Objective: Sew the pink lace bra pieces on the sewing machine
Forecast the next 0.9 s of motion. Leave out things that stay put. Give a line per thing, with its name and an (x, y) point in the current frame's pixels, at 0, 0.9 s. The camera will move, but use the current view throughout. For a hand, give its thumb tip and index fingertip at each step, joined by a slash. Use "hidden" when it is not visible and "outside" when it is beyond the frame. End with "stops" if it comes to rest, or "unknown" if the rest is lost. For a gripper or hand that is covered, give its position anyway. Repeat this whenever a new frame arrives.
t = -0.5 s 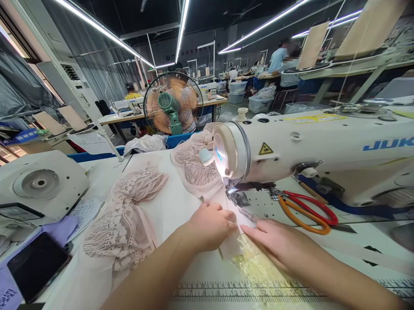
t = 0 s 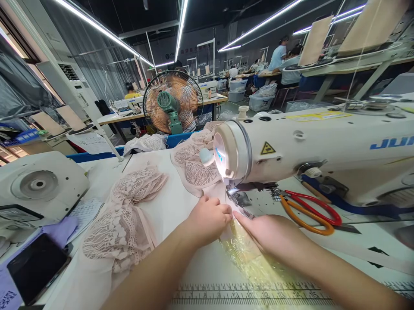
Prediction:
left hand: (221, 219)/(226, 221) (231, 224)/(227, 212)

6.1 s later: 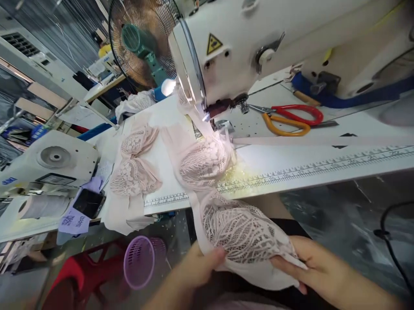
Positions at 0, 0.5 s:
pink lace bra piece: (217, 200) (210, 225)
left hand: (220, 248)/(232, 233) (176, 197)/(177, 190)
right hand: (265, 263)/(271, 278) (266, 251)/(257, 233)

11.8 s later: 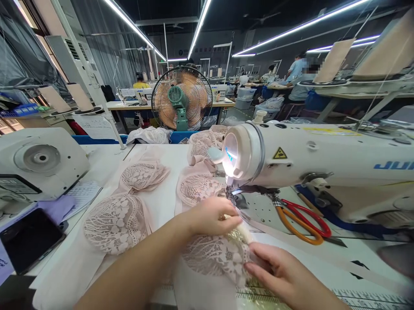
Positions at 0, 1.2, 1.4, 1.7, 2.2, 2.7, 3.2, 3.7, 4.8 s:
pink lace bra piece: (202, 220) (205, 213) (205, 212) (205, 211) (205, 211) (205, 208) (205, 209) (205, 207) (206, 198)
left hand: (237, 222)/(237, 225) (218, 211)/(223, 207) (219, 203)/(220, 205) (238, 220)/(224, 213) (241, 225)/(225, 219) (240, 218)/(228, 208) (242, 222)/(231, 211) (240, 220)/(230, 210) (229, 234)/(218, 198)
right hand: (245, 262)/(251, 275) (244, 242)/(230, 230) (244, 241)/(231, 228) (246, 243)/(233, 226) (245, 243)/(233, 229) (245, 236)/(238, 239) (246, 235)/(235, 231) (247, 227)/(234, 213) (248, 230)/(235, 224)

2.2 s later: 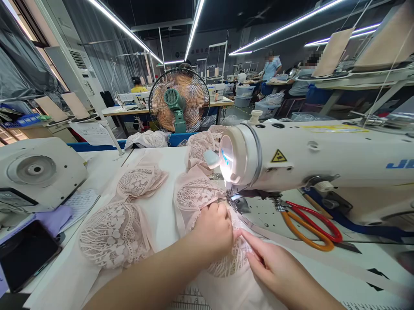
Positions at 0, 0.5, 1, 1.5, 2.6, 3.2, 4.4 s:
pink lace bra piece: (204, 217) (204, 214) (205, 215) (204, 213) (205, 203) (206, 190) (207, 181)
left hand: (242, 232)/(225, 226) (242, 225)/(229, 213) (244, 229)/(232, 217) (241, 226)/(231, 215) (230, 243)/(217, 203) (217, 222)/(208, 191) (208, 194)/(204, 178)
right hand: (248, 252)/(235, 236) (247, 245)/(241, 247) (248, 243)/(236, 239) (249, 234)/(235, 219) (250, 238)/(237, 230) (252, 237)/(234, 208) unknown

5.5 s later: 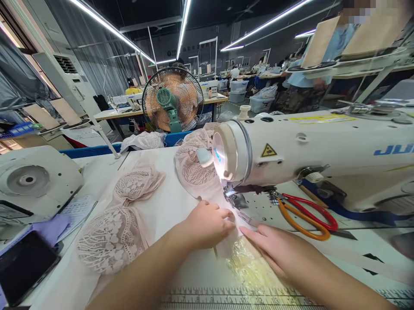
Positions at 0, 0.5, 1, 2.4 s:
pink lace bra piece: (201, 174) (197, 168) (197, 165) hidden
left hand: (228, 231)/(228, 231) (215, 220)/(228, 222) (213, 211)/(221, 209) unknown

